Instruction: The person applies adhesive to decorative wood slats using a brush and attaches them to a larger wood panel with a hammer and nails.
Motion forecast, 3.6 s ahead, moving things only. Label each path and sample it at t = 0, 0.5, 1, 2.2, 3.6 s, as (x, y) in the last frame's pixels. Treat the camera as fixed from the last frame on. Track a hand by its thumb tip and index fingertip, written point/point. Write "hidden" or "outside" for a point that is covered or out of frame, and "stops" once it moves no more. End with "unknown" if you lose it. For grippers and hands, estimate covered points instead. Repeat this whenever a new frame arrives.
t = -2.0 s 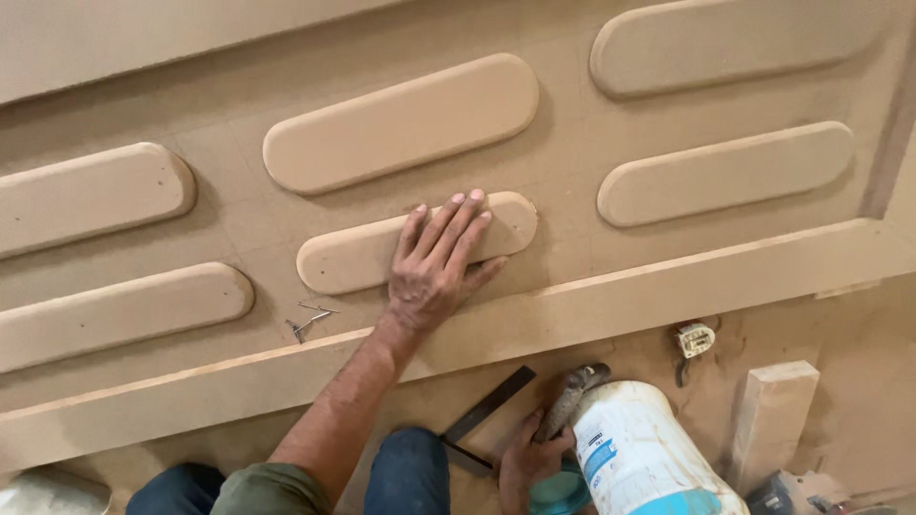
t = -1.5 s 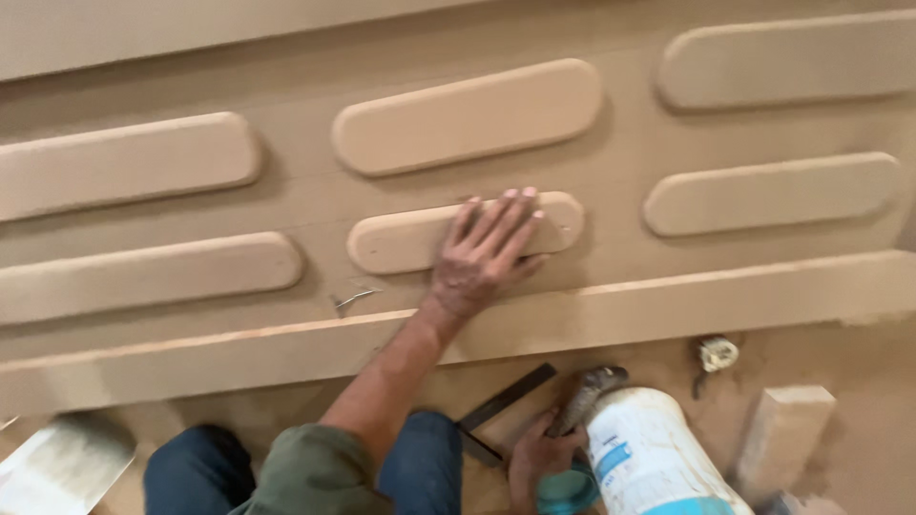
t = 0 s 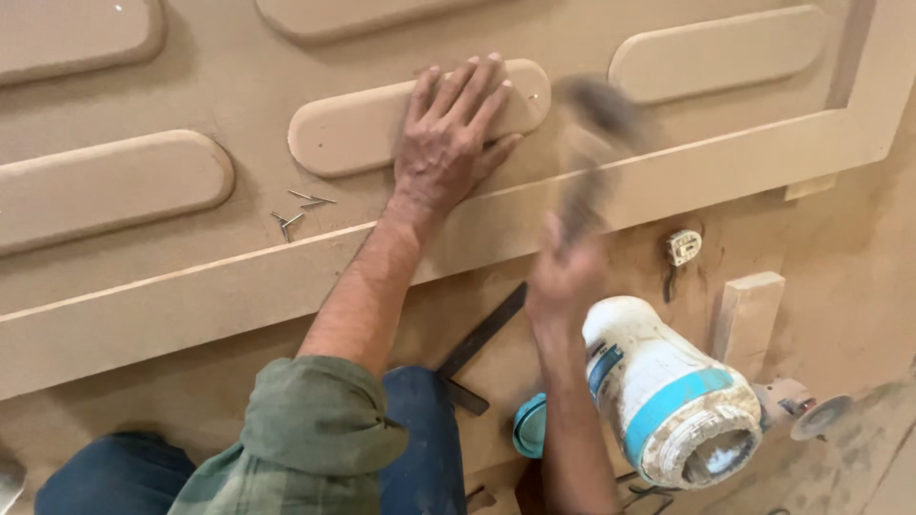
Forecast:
ball-peen hammer with wooden handle: (584, 193) (563, 180) (708, 252) (559, 171) (656, 362)
left hand: (514, 137)/(501, 85) (516, 136)/(495, 68) (512, 137)/(495, 63) (517, 123)/(495, 50) (363, 35)/(361, 37)
right hand: (565, 216)/(575, 210) (546, 215)/(566, 216) (611, 272)/(595, 269) (552, 209)/(566, 206) (494, 295)/(499, 277)

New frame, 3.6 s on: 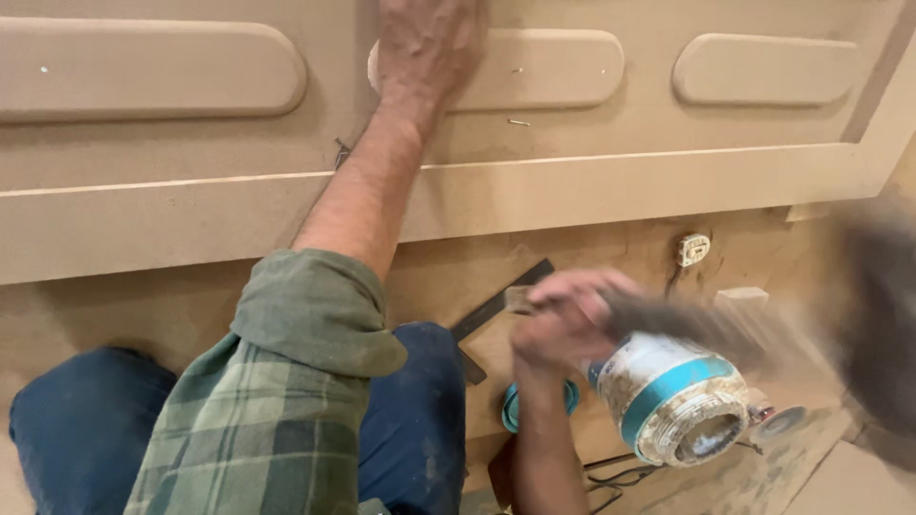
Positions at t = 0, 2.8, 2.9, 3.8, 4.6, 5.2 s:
ball-peen hammer with wooden handle: (716, 326) (583, 261) (583, 332) (563, 349) (563, 335) (560, 235)
right hand: (570, 251)/(568, 241) (533, 272)/(544, 267) (538, 323)/(554, 314) (495, 309)/(527, 313) (509, 288)/(540, 295) (509, 283)/(540, 287)

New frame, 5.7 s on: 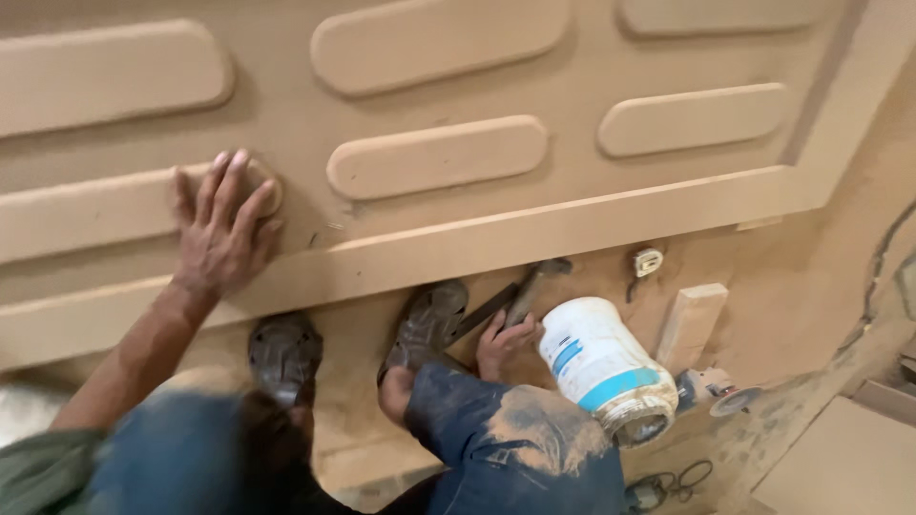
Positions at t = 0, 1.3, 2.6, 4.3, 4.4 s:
ball-peen hammer with wooden handle: (521, 303) (488, 329) stops
small white tape measure: (647, 262) hidden (532, 169) hidden hidden
left hand: (277, 218)/(267, 182) (310, 275)/(305, 257) (475, 202)/(504, 174) unknown
right hand: (504, 314)/(532, 316) (683, 282)/(693, 278) (494, 238)/(503, 219) (497, 238)/(504, 237) (496, 239)/(505, 240)

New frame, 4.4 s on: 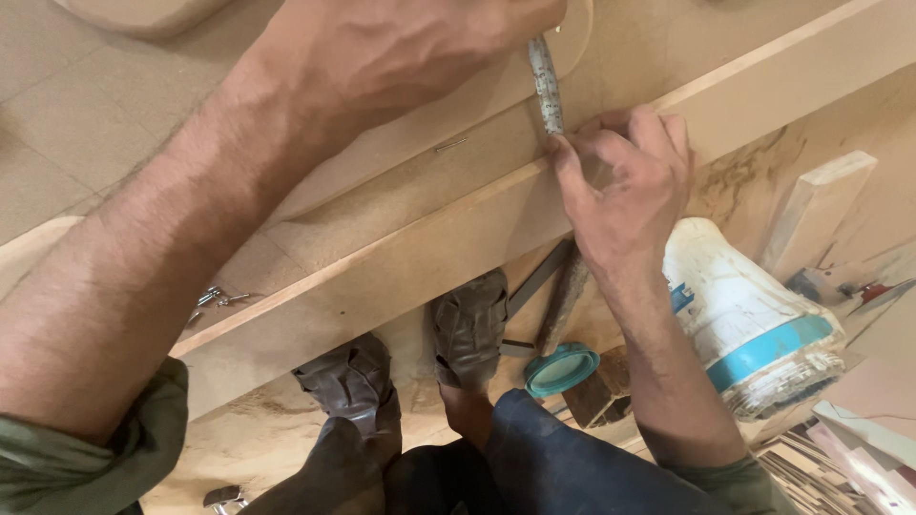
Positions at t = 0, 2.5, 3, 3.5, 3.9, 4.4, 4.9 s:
right hand: (555, 148)/(569, 149) (382, 205)/(386, 203) (383, 215)/(386, 177) (382, 220)/(386, 187) (395, 223)/(392, 194) (401, 224)/(401, 193) (400, 211)/(391, 181)

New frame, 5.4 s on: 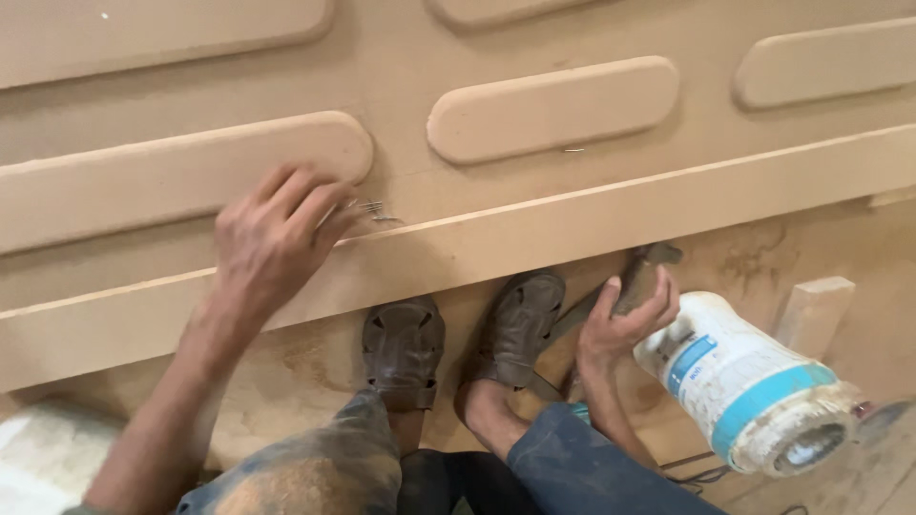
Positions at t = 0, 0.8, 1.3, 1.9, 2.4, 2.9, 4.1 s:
ball-peen hammer with wooden handle: (627, 298) (630, 283) (654, 316) (596, 235) (581, 231) (579, 156) (491, 44)
small white tape measure: (351, 105) (223, 200) stops
small steel nail: hidden hidden hidden outside (404, 41) stops
left hand: (360, 216)/(346, 197) (340, 191)/(344, 170) (372, 60)/(375, 43) (383, 8)/outside (369, 1)/outside outside unknown
right hand: (611, 283)/(654, 270) (617, 279)/(656, 273) (646, 293)/(671, 278) (576, 268)/(588, 220) (564, 264)/(572, 212) (537, 229)/(556, 188) (520, 132)/(557, 50)

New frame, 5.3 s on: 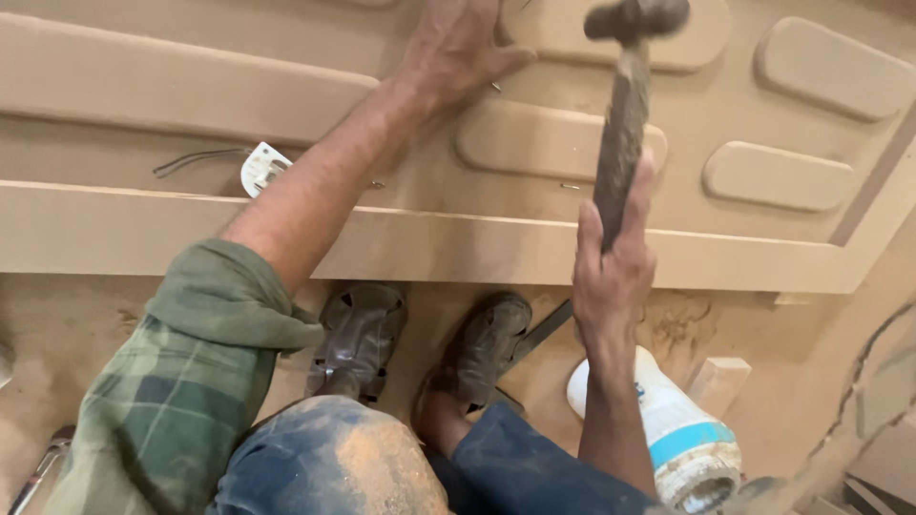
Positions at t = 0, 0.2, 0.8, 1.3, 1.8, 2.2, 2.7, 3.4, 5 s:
ball-peen hammer with wooden handle: (621, 143) (642, 196) (627, 103) (621, 109) (677, 52) (640, 56) (657, 201) (625, 282) (657, 317)
small steel nail: hidden hidden outside outside (510, 13) stops
small steel nail: (495, 86) (495, 86) (495, 86) (495, 86) (495, 86) (495, 86) (495, 86) (549, 80) (625, 321)
left hand: (528, 59)/(508, 20) (520, 61)/(497, 25) (511, 73)/outside (513, 73)/outside (513, 69)/outside (514, 66)/outside (502, 60)/(503, 34) (543, 75)/(531, 80) (612, 304)/(609, 309)
right hand: (591, 207)/(656, 159) (614, 245)/(664, 198) (644, 97)/(626, 108) (631, 114)/(619, 112) (645, 121)/(704, 43) (605, 134)/(669, 63) (630, 243)/(677, 201) (615, 301)/(642, 265) (605, 330)/(615, 321)

